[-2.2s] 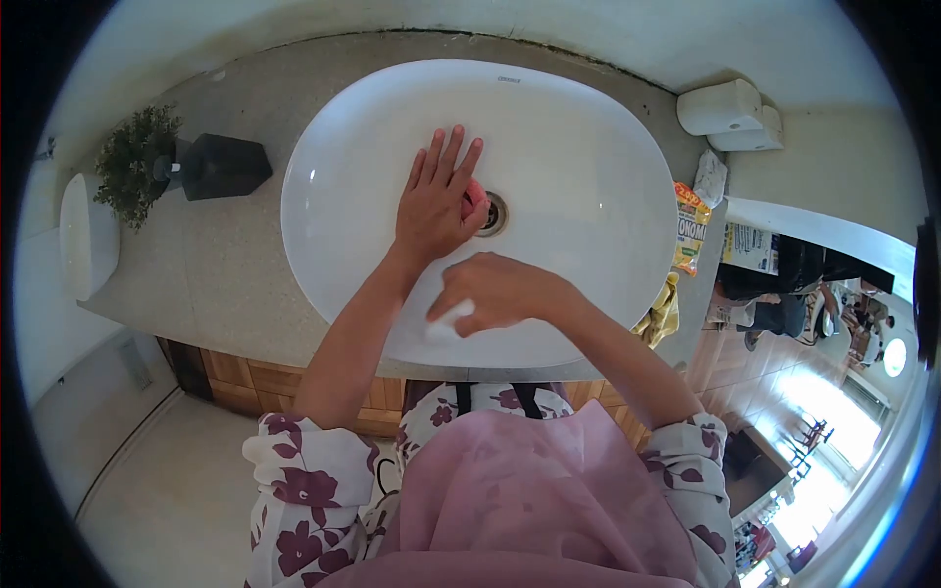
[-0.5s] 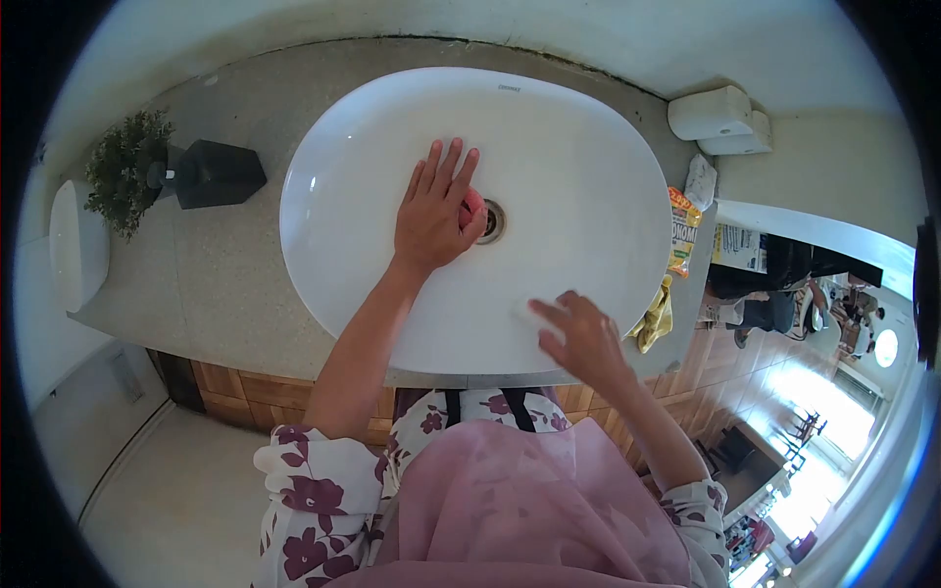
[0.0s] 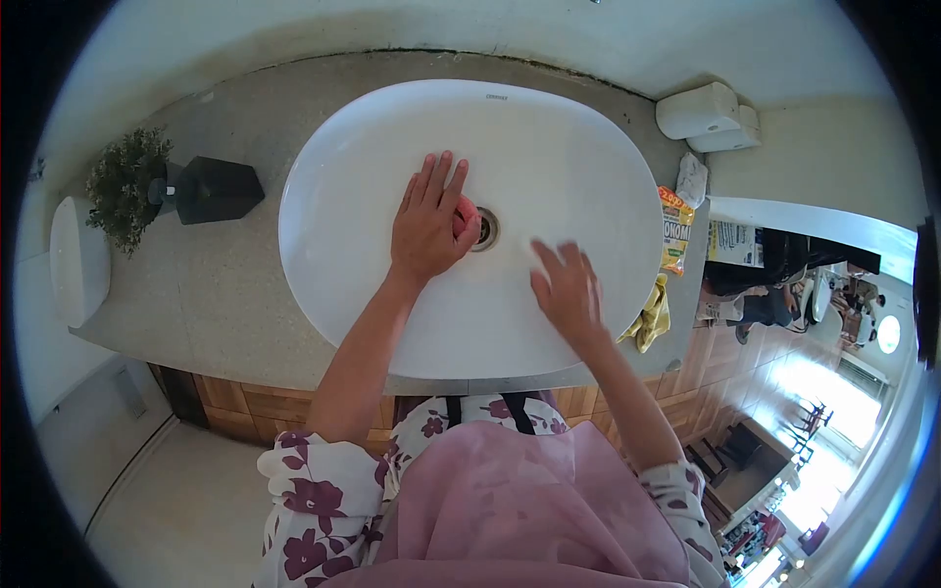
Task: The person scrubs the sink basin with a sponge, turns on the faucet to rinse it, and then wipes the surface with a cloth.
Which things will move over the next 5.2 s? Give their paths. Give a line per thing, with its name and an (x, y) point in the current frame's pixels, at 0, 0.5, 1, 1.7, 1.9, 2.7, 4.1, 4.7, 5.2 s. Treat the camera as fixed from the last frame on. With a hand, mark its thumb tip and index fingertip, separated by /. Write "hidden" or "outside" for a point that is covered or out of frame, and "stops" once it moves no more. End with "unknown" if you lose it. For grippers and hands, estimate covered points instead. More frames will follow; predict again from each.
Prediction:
white sponge: (541, 256) (533, 167) (542, 162) (596, 157) (620, 180) (605, 150) (604, 249) (584, 210) (565, 257)
right hand: (537, 274)/(537, 241) (532, 203)/(531, 170) (541, 197)/(545, 160) (610, 202)/(593, 159) (626, 210)/(610, 171) (615, 191)/(594, 154) (608, 269)/(598, 233) (584, 241)/(580, 207) (564, 283)/(563, 249)

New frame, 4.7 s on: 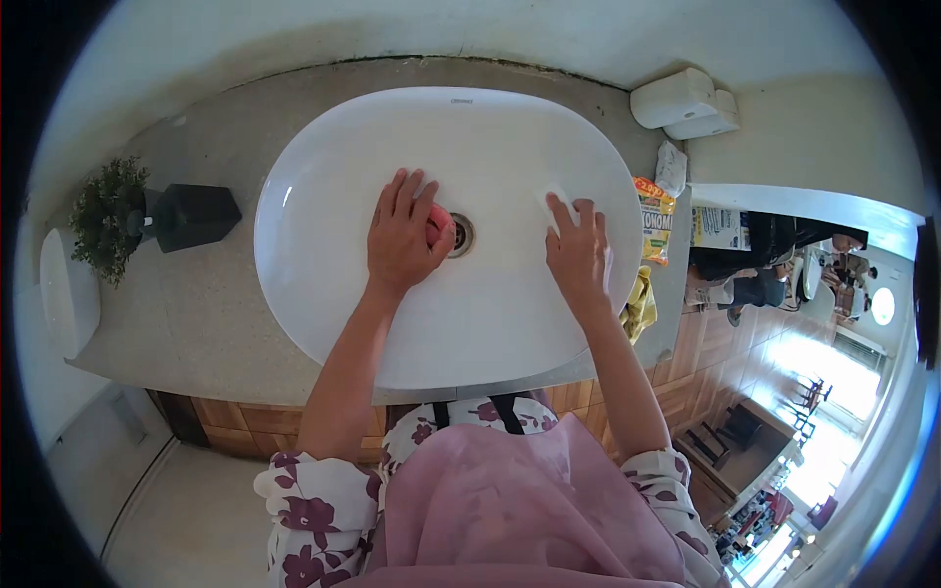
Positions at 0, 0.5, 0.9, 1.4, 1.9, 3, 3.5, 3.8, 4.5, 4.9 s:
white sponge: (559, 209) (543, 257) (547, 263) (557, 299) (539, 303) (489, 242) (510, 262) (535, 317) (579, 320) (574, 323)
right hand: (561, 240)/(555, 206) (544, 284)/(539, 250) (551, 287)/(542, 254) (557, 310)/(547, 279) (538, 314)/(536, 280) (500, 280)/(490, 246) (522, 285)/(507, 256) (555, 328)/(528, 315) (578, 335)/(546, 325) (582, 336)/(548, 325)

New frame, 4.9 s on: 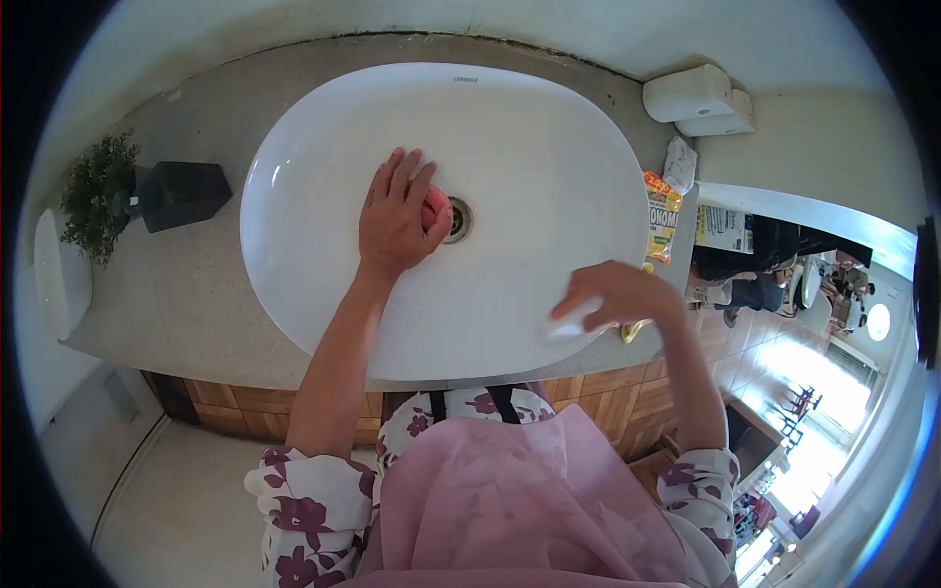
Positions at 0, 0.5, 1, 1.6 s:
white sponge: (572, 319) (582, 297) (575, 272) (565, 212)
right hand: (579, 333)/(544, 320) (583, 317)/(562, 294) (579, 289)/(569, 254) (561, 240)/(557, 204)

